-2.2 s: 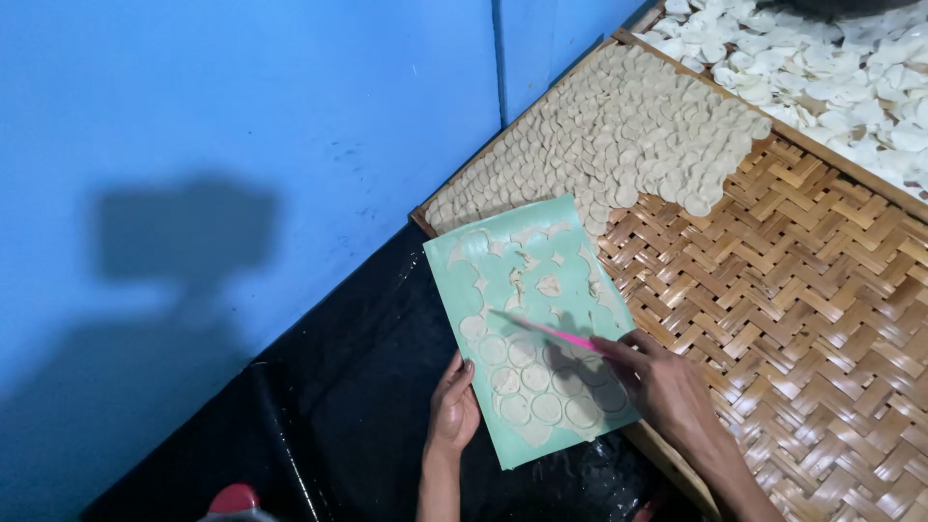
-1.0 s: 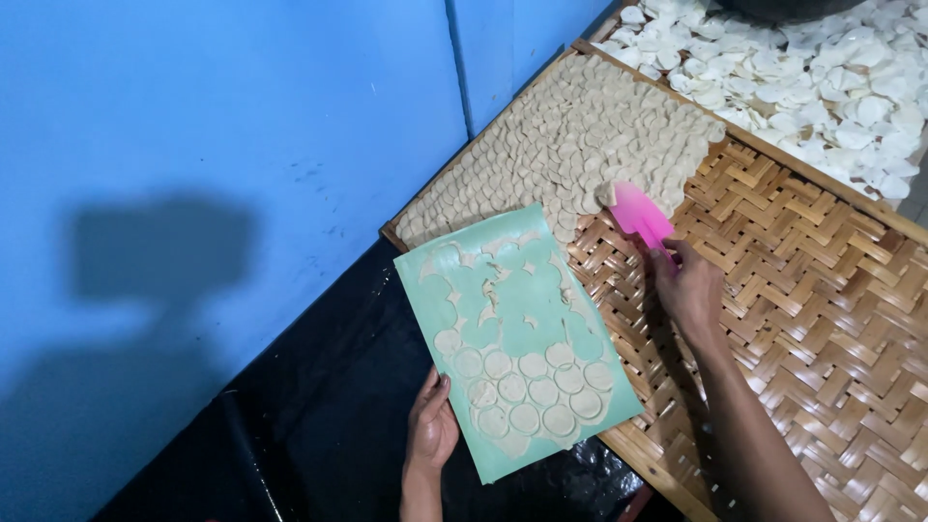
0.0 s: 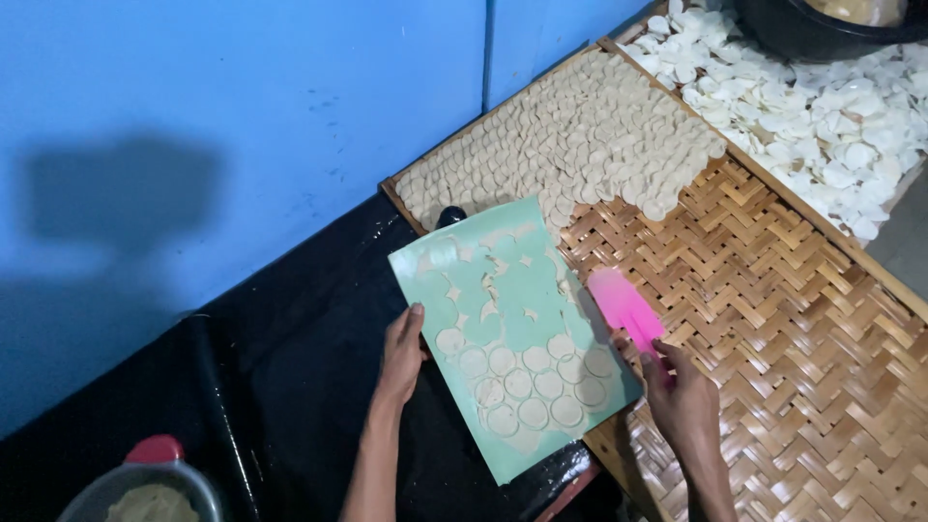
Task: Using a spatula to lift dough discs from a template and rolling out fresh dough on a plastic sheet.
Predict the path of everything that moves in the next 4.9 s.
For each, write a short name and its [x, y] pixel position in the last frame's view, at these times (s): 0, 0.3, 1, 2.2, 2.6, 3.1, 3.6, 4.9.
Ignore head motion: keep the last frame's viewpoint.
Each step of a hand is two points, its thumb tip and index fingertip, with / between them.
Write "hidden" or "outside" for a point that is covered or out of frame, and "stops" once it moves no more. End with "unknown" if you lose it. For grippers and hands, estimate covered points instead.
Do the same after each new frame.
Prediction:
green plastic sheet: [515, 336] [500, 340] [501, 346] [443, 260] [510, 294] [486, 332] stops
pink spatula: [632, 318] [633, 351] [521, 293] [555, 308] [615, 304] [604, 282] [583, 304] [566, 300]
left hand: [419, 307]/[437, 304] [406, 332]/[414, 317] [408, 350]/[419, 338] [466, 369]/[478, 350] [408, 368]/[421, 358] [425, 353]/[426, 333] [423, 354]/[415, 332] [425, 357]/[417, 336]
right hand: [647, 359]/[660, 345] [659, 382]/[665, 373] [567, 336]/[543, 300] [499, 351]/[497, 342] [572, 353]/[565, 333] [603, 326]/[619, 307] [609, 341]/[615, 327] [590, 333]/[595, 322]

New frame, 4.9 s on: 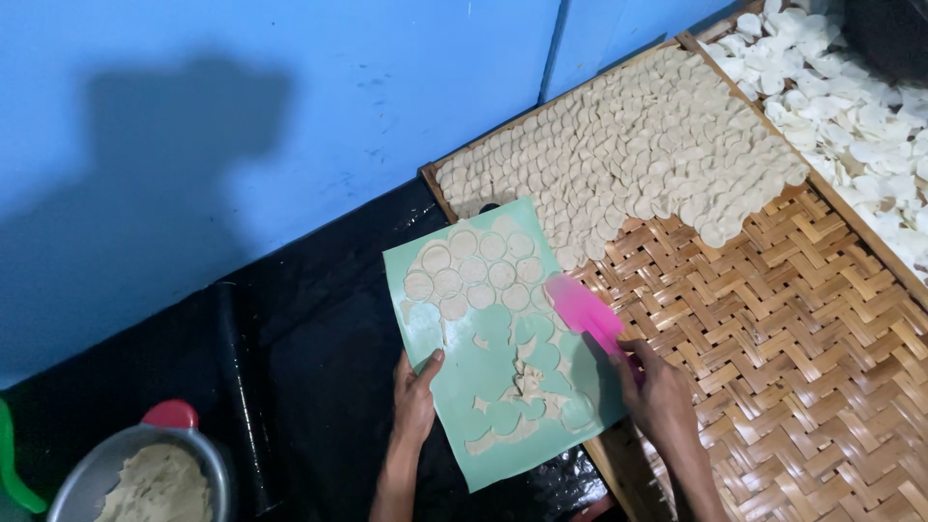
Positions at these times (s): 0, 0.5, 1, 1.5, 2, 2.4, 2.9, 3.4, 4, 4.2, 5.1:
pink spatula: [594, 318] [587, 323] [648, 275] [659, 287] [634, 347] [619, 353] [619, 348] [661, 300] [667, 267] [626, 288] [571, 319]
beige dough disc: [544, 297] [544, 294] [617, 239] hidden hidden hidden hidden hidden hidden hidden hidden
beige dough disc: hidden hidden [568, 318] [569, 323] [568, 322] [568, 326] [586, 315] [629, 261] [619, 236] stops
right hand: [616, 357]/[622, 345] [619, 371]/[612, 364] [666, 315]/[665, 310] [672, 334]/[683, 316] [657, 392]/[667, 378] [641, 398]/[650, 384] [655, 394]/[640, 396] [682, 352]/[680, 339] [680, 306]/[692, 290] [650, 332]/[653, 315] [597, 358]/[602, 341]

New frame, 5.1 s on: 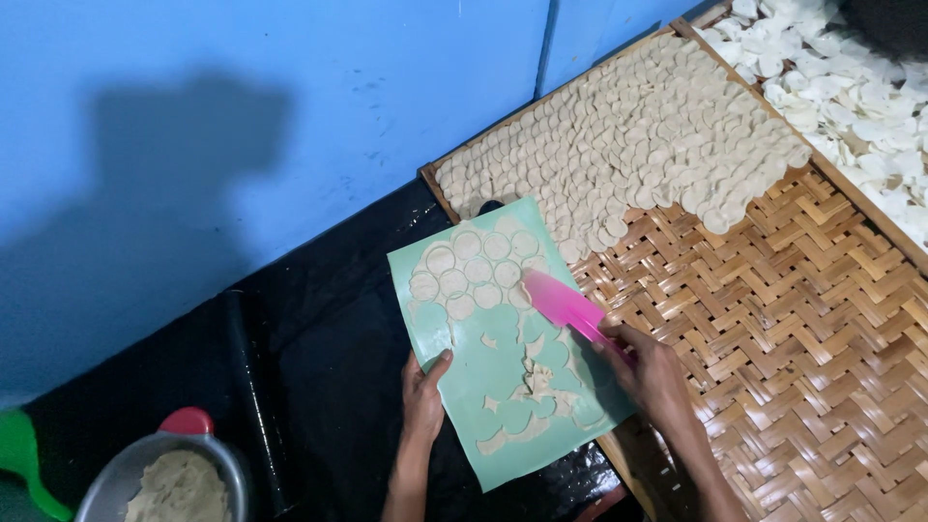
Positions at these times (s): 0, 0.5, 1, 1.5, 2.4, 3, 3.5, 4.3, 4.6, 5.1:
pink spatula: [571, 310] [568, 315] [581, 329] [632, 323] [621, 330] [584, 372] [647, 356] [632, 334] [629, 331] [636, 336]
beige dough disc: [521, 296] [520, 298] [540, 352] [539, 350] [539, 350] hidden hidden hidden hidden hidden
beige dough disc: [508, 274] [507, 272] [538, 311] [576, 310] [579, 306] stops
right hand: [600, 348]/[604, 331] [602, 350]/[599, 343] [625, 370]/[614, 362] [663, 359]/[672, 346] [652, 373]/[656, 353] [627, 416]/[615, 385] [679, 403]/[689, 389] [659, 379]/[666, 366] [657, 377]/[656, 366] [660, 379]/[670, 367]

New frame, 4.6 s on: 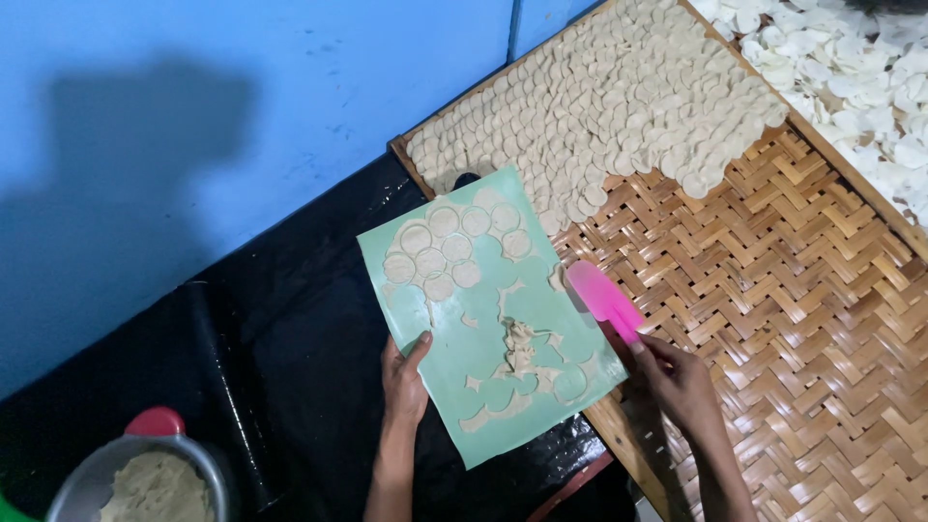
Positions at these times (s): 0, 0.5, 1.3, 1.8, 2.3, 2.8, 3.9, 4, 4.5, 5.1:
pink spatula: [610, 304] [617, 309] [645, 266] [657, 211] [661, 200] [586, 266] [561, 269] [558, 278] [578, 291] [592, 319]
beige dough disc: [560, 278] [561, 278] [616, 225] [625, 174] hidden hidden hidden hidden hidden hidden
beige dough disc: [515, 245] [516, 244] [516, 243] [517, 243] [516, 244] [518, 244] [521, 245] [517, 259] [514, 294] [516, 298]
right hand: [638, 349]/[637, 338] [640, 351]/[651, 338] [665, 315]/[660, 305] [670, 250]/[679, 242] [677, 242]/[686, 218] [611, 308]/[616, 289] [597, 313]/[592, 299] [598, 323]/[591, 307] [610, 336]/[613, 316] [630, 362]/[629, 339]

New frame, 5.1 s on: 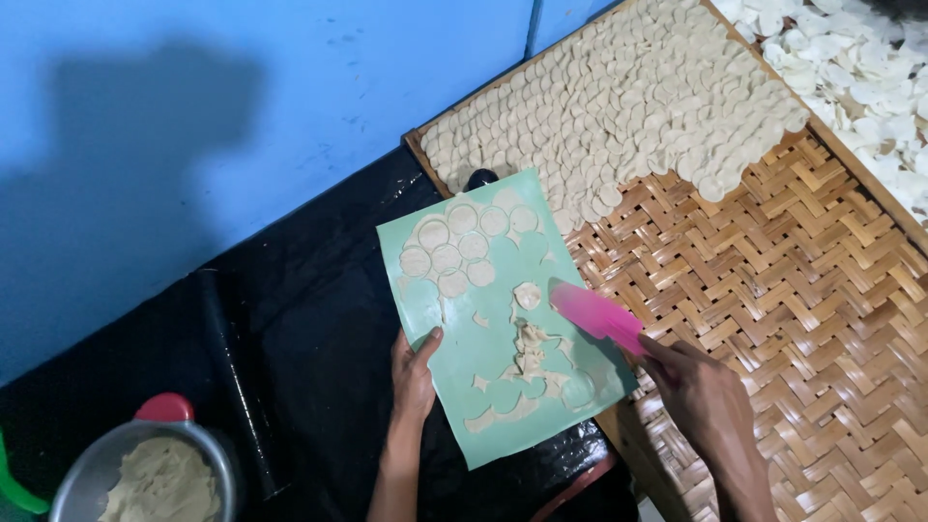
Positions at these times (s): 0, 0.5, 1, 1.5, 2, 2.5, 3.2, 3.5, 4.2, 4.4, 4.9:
pink spatula: [605, 319] [606, 321] [618, 320] [574, 314] [694, 222] [727, 194] [589, 246] [587, 244] [571, 240] [567, 246] [575, 299]
beige dough disc: [528, 296] [529, 296] [528, 295] [523, 296] [662, 182] [676, 169] hidden hidden hidden hidden hidden
beige dough disc: [523, 219] [525, 219] [524, 219] [524, 221] [527, 216] [528, 218] [526, 219] [526, 220] [523, 220] [521, 223] [526, 281]
right hand: [642, 364]/[642, 341] [643, 366]/[651, 351] [653, 364]/[660, 345] [604, 350]/[606, 334] [700, 262]/[710, 255] [732, 246]/[743, 225] [608, 286]/[615, 269] [606, 283]/[610, 267] [595, 279]/[600, 262] [600, 289]/[597, 275] [619, 337]/[603, 327]

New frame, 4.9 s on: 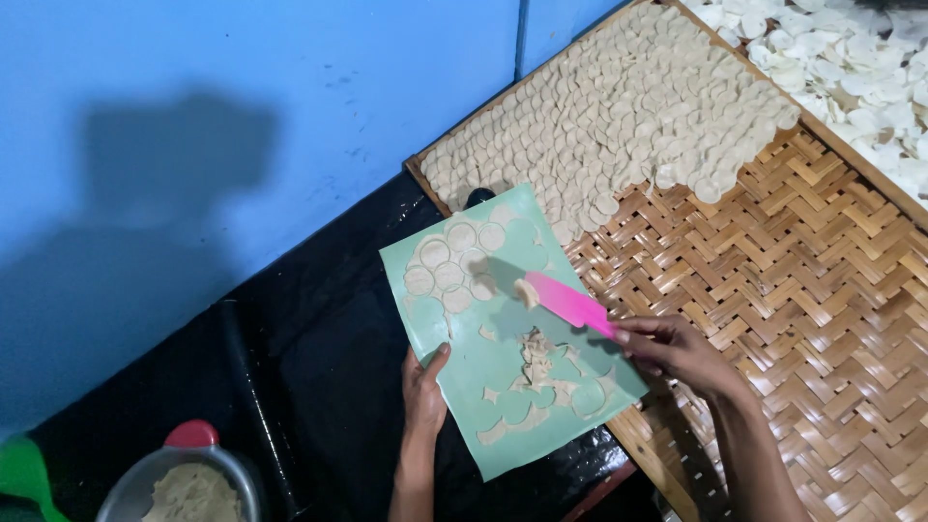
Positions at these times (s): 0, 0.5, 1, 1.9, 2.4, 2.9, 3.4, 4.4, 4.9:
pink spatula: [576, 307] [615, 286] [614, 302] [709, 213] [663, 237] [543, 291] [535, 293] [604, 309] [607, 305]
beige dough disc: [526, 293] [551, 283] [552, 283] [674, 179] hidden hidden hidden hidden hidden
beige dough disc: [483, 287] [485, 286] [486, 286] [487, 287] [489, 287] [487, 286] [485, 285] [553, 296] [554, 297]
right hand: [622, 343]/[606, 334] [648, 332]/[651, 313] [641, 342]/[646, 327] [719, 254]/[731, 248] [677, 284]/[684, 265] [579, 323]/[576, 304] [573, 326]/[574, 310] [641, 344]/[630, 331] [639, 342]/[643, 324]

